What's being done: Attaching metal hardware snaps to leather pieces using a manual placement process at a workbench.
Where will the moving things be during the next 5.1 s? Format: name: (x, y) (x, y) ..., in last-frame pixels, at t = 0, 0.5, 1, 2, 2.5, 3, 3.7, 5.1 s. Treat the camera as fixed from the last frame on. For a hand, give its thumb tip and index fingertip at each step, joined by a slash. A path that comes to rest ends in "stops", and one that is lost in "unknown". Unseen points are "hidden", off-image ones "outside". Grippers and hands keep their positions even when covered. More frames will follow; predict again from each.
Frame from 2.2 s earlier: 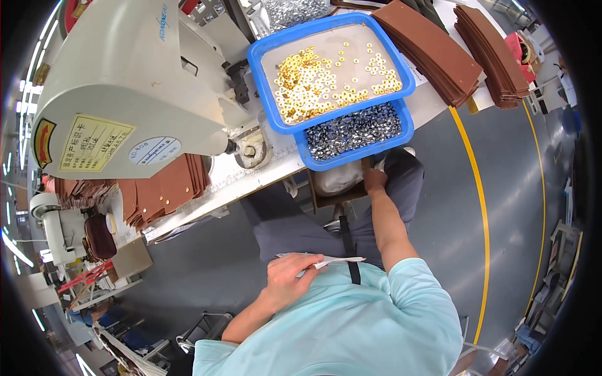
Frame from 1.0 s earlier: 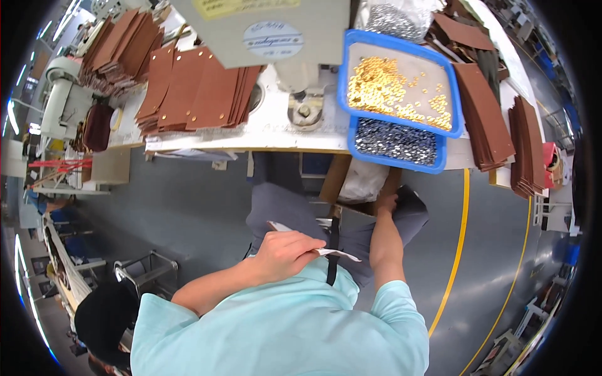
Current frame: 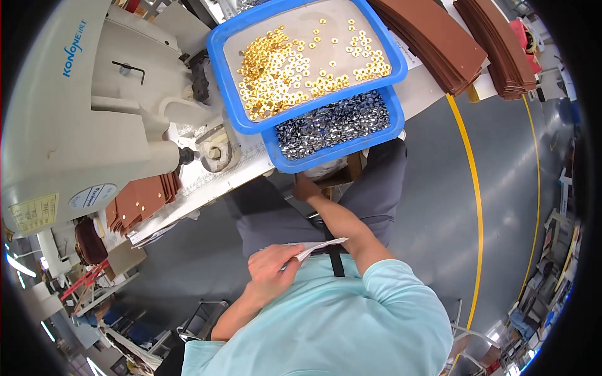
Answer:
brown leather piece with white backing: (306, 250) (305, 238) (293, 245) (302, 240) (300, 238) (290, 226) (282, 225) (314, 227)
left hand: (302, 254)/(299, 247) (299, 241)/(294, 234) (282, 249)/(275, 242) (289, 242)/(283, 235) (289, 240)/(284, 232) (277, 221)/(274, 212) (254, 217)/(251, 198) (297, 229)/(302, 191)
right hand: (293, 186)/(297, 183) (303, 183)/(311, 176) (354, 150)/(366, 142) (337, 177)/(336, 173) (335, 181)/(339, 181) (346, 180)/(345, 173) (379, 96)/(372, 81) (335, 212)/(333, 207)

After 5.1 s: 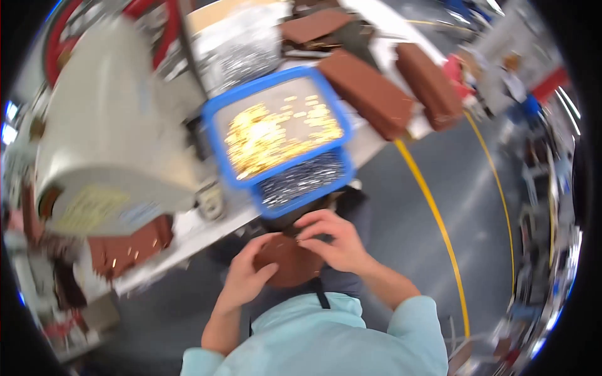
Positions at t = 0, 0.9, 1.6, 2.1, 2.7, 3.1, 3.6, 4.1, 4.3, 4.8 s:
brown leather piece with white backing: (288, 260) (279, 258) (277, 246) (272, 253) (268, 258) (269, 265) (266, 263) (270, 262) (268, 262) (275, 265)
left hand: (274, 266)/(272, 236) (286, 257)/(285, 240) (280, 268)/(280, 266) (280, 279)/(280, 276) (284, 284)/(285, 282) (284, 288)/(285, 285) (282, 282)/(283, 282) (280, 281)/(279, 278) stops
right hand: (301, 244)/(299, 239) (293, 249)/(293, 242) (292, 176)/(291, 174) (295, 258)/(285, 251) (298, 277)/(288, 266) (297, 278)/(287, 269) (293, 282)/(288, 276) (295, 276)/(289, 271) (292, 278)/(286, 273) (293, 283)/(288, 275)

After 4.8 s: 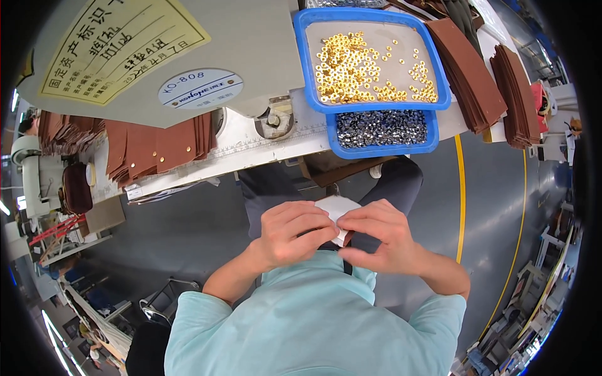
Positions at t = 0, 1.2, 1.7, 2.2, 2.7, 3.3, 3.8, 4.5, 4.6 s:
brown leather piece with white backing: (336, 212) (339, 214) (98, 190) (115, 145) stops
brown leather piece with white backing: (469, 69) (469, 69) (469, 69) (469, 69) (463, 67) (481, 51) (337, 194) (326, 191) (323, 193)
left hand: (327, 230)/(333, 229) (326, 229)/(317, 196) (133, 133)/(136, 120) (170, 124)/(154, 110) (334, 224)/(335, 217) (343, 211)/(343, 193) (327, 175)/(328, 159) (312, 169)/(316, 154) (316, 170)/(315, 154)
right hand: (344, 239)/(344, 228) (357, 219)/(354, 215) (327, 213)/(318, 188) (412, 156)/(412, 146) (466, 97)/(481, 67) (483, 97)/(482, 96) (373, 154)/(380, 144) (397, 72)/(398, 67) (383, 116)/(380, 110)

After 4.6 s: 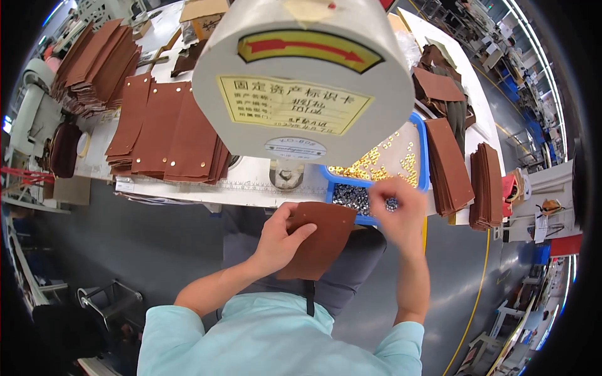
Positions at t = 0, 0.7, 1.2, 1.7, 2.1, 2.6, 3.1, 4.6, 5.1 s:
brown leather piece with white backing: (317, 241) (326, 261) (329, 247) (328, 255) (308, 244) (308, 247) (312, 254) (317, 253) (319, 263)
left hand: (310, 221)/(311, 209) (327, 245)/(335, 231) (326, 249)/(330, 243) (324, 260)/(327, 259) (323, 271)/(327, 268) (317, 273)/(324, 271) (319, 265)/(324, 262) (305, 246)/(313, 233) (309, 247)/(322, 225)
right hand: (376, 192)/(375, 187) (336, 240)/(341, 232) (359, 206)/(356, 199) (358, 204)/(357, 201) (336, 271)/(334, 267) (333, 268)/(330, 264) (331, 267)/(331, 259) (404, 160)/(402, 159) (338, 247)/(338, 244)

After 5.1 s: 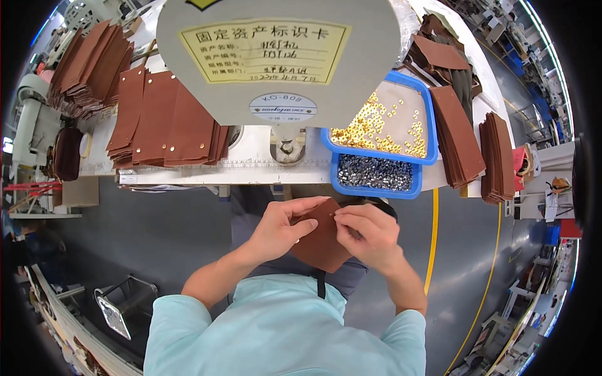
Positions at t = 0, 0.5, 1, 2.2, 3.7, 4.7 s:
brown leather piece with white backing: (322, 237) (321, 232) (329, 225) (329, 220) (330, 244) (321, 238)
left hand: (314, 222)/(326, 198) (320, 229)/(333, 208) (324, 220)/(334, 210) (322, 230)/(325, 228) (327, 246)/(331, 238) (300, 223)/(305, 210)
right hand: (343, 221)/(342, 217) (338, 227)/(341, 218) (350, 204)/(349, 198) (342, 225)/(338, 221) (334, 251)/(339, 244) (351, 254)/(345, 213)

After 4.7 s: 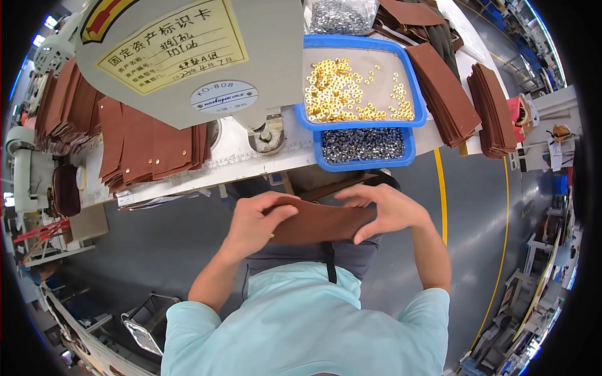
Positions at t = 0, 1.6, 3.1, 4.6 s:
brown leather piece with white backing: (318, 223) (325, 201) (337, 205) (338, 216)
left hand: (293, 211)/(296, 197) (305, 183)/(311, 173) (326, 209)/(322, 198) (322, 220)/(325, 217)
right hand: (352, 235)/(339, 194) (352, 106)/(354, 105) (353, 147)/(352, 142) (366, 152)/(364, 142)

